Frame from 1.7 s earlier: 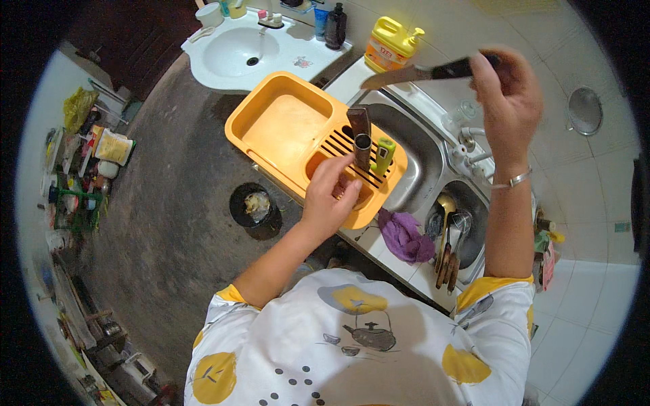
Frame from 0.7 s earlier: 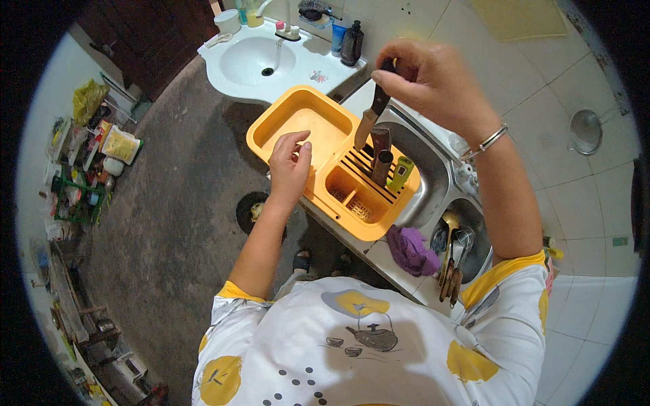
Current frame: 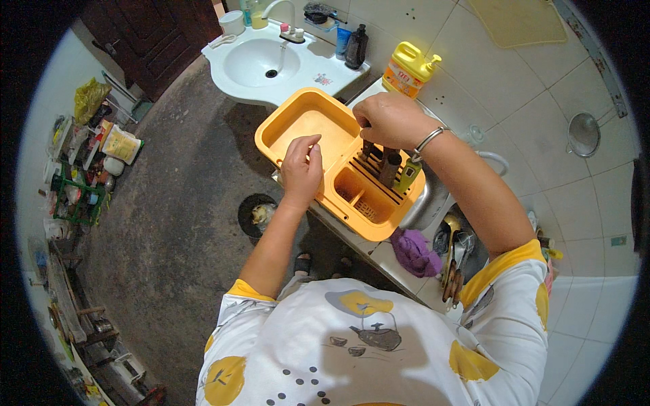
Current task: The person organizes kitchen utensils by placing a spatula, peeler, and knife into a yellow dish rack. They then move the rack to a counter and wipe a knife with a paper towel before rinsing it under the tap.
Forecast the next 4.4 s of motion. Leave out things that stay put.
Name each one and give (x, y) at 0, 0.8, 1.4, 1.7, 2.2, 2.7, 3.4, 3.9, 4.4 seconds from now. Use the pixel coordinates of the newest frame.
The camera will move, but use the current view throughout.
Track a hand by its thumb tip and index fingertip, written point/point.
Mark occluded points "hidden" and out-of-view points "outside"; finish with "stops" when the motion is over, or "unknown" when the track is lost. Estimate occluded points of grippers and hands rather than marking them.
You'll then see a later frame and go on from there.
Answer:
black-handled knife: (367, 149) (365, 147) (357, 144) (357, 144) (369, 149) (372, 147) (364, 148) (366, 146) (339, 124)
left hand: (315, 147)/(318, 138) (319, 148)/(322, 140) (319, 147)/(323, 139) (311, 142)/(312, 126) (365, 132)/(369, 119) (367, 139)/(371, 119) (346, 126)/(348, 117) (362, 132)/(366, 124) (305, 95)/(312, 82)
right hand: (371, 130)/(370, 126) (365, 128)/(367, 121) (439, 140)/(445, 129) (428, 217)/(425, 216) (427, 236)/(424, 234) (420, 239)/(418, 238) (420, 235)/(418, 234) (419, 243)/(417, 242) (423, 232)/(421, 231)

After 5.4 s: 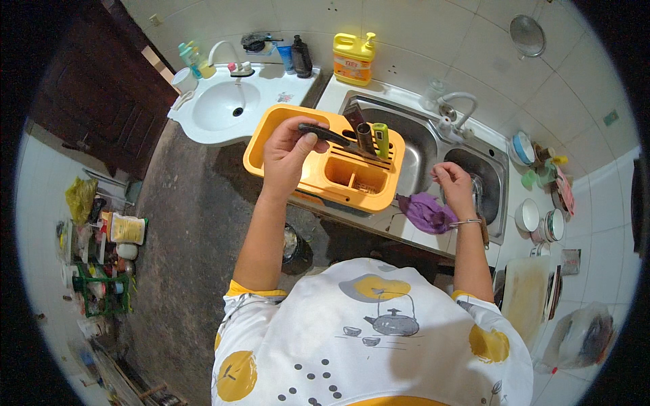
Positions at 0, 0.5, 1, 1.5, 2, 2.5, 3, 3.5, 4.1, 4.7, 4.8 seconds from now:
black-handled knife: (344, 142) (376, 140) (357, 129) (349, 140) (338, 143) (334, 143) (341, 147) (359, 149) (385, 152) stops
left hand: (315, 135)/(315, 122) (369, 141)/(375, 129) (328, 116)/(332, 102) (327, 129)/(331, 117) (328, 139)/(330, 129) (316, 131)/(309, 117) (329, 136)/(326, 124) (362, 150)/(360, 138) (384, 152)/(386, 138) (327, 160)/(328, 144) (284, 147)/(281, 135)
right hand: (438, 168)/(434, 170) (444, 173)/(440, 173) (443, 173)/(439, 174) (442, 175)/(439, 176) (438, 177)/(435, 177) (439, 180)/(435, 181) (435, 179)/(432, 181) (435, 179)/(432, 181) (436, 178)/(432, 180) (428, 176)/(426, 177) (423, 177)/(421, 178)

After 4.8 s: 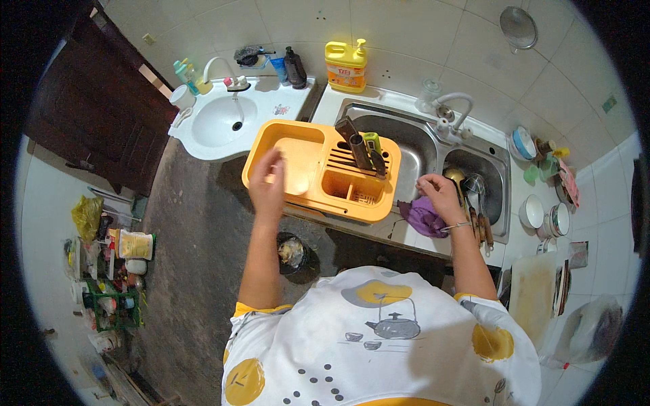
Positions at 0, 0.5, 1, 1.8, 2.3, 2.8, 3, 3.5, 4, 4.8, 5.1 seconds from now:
left hand: (280, 162)/(277, 151) (254, 166)/(251, 160) (256, 165)/(256, 161) (256, 165)/(255, 161) (255, 166)/(254, 162) (252, 168)/(253, 165) (248, 173)/(253, 169) (250, 174)/(257, 169) (253, 179)/(252, 174) (251, 191)/(246, 180) (252, 187)/(248, 177)
right hand: (422, 182)/(420, 183) (393, 175)/(396, 158) (382, 140)/(376, 130) (400, 145)/(395, 137) (413, 180)/(406, 176) (412, 179)/(396, 176) (400, 179)/(386, 174) (397, 179)/(383, 173) (401, 188)/(399, 174) (384, 211)/(399, 184) (384, 210)/(399, 182)

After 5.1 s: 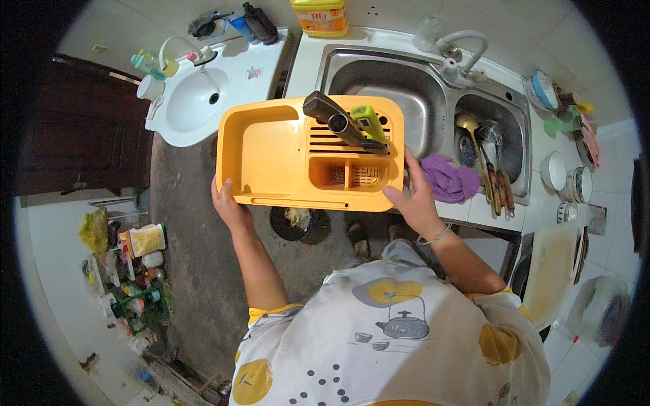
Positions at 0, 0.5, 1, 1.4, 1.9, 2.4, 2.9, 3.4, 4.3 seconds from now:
yellow dish rack: (310, 155) (305, 157) (309, 160) (311, 153) (305, 147) (304, 149) (304, 149) (304, 149) (312, 141)
green peeler: (369, 123) (369, 123) (369, 123) (369, 123) (369, 123) (352, 110) (351, 101) (359, 108) (359, 108)
left hand: (229, 180)/(224, 167) (223, 185)/(222, 174) (223, 186)/(224, 176) (228, 183)/(226, 174) (224, 162)/(210, 150) (311, 99)/(314, 82) (286, 109)/(292, 95) (285, 121)/(297, 112) (232, 151)/(220, 135)
right hand: (386, 188)/(403, 149) (383, 186)/(398, 137) (387, 184)/(397, 137) (394, 174)/(402, 137) (401, 155)/(409, 120) (376, 117)/(368, 101) (365, 112)/(359, 101) (383, 119)/(378, 110) (382, 149)/(392, 124)

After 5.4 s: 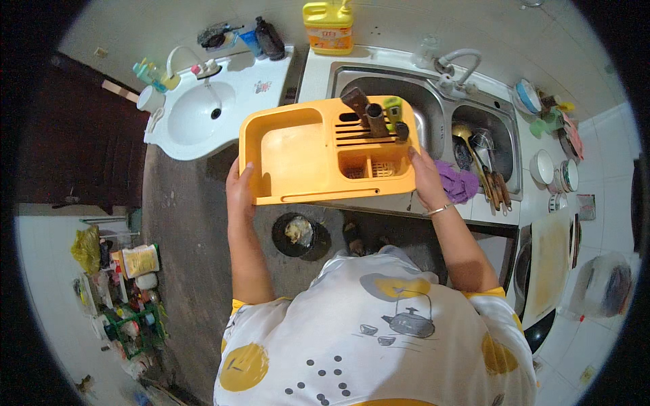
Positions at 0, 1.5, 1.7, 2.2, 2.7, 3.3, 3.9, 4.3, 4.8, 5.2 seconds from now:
yellow dish rack: (328, 150) (367, 176) (387, 196) (408, 257) (408, 274) (436, 307) outside outside stops
left hand: (252, 163)/(249, 152) (261, 161)/(271, 128) (285, 163)/(295, 130) (322, 203)/(342, 166) (320, 196)/(348, 163) (426, 213)/(459, 205) (476, 369)/(500, 360) (494, 385)/(513, 374) (504, 377)/(519, 369) (503, 381)/(518, 372)
right hand: (412, 147)/(403, 141) (421, 213)/(434, 189) (436, 255)/(451, 229) (439, 325)/(462, 304) (426, 352)/(455, 334) (401, 387)/(422, 380) outside outside outside outside

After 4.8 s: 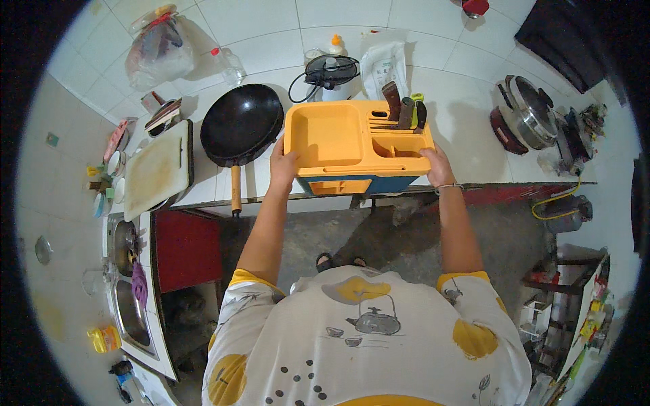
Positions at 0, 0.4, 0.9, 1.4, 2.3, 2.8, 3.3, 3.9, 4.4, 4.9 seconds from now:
yellow dish rack: (357, 144) (359, 145) (357, 143) (352, 146) (384, 157) (449, 180) (472, 176) (496, 240) (554, 265) (572, 251)
left hand: (296, 153)/(291, 135) (299, 152)/(293, 135) (287, 154)/(283, 143) (281, 155)/(280, 152) (316, 173)/(313, 170) (388, 174)/(379, 162) (421, 142)/(418, 136) (478, 205)/(479, 200) (550, 233)/(548, 228) (570, 225)/(567, 220)
right hand: (422, 151)/(419, 139) (423, 150)/(418, 140) (414, 152)/(415, 136) (408, 152)/(409, 140) (436, 160)/(429, 162) (494, 211)/(487, 206) (500, 229)/(496, 227) (499, 285)/(496, 285) (553, 303)/(549, 303) (574, 283)/(569, 284)

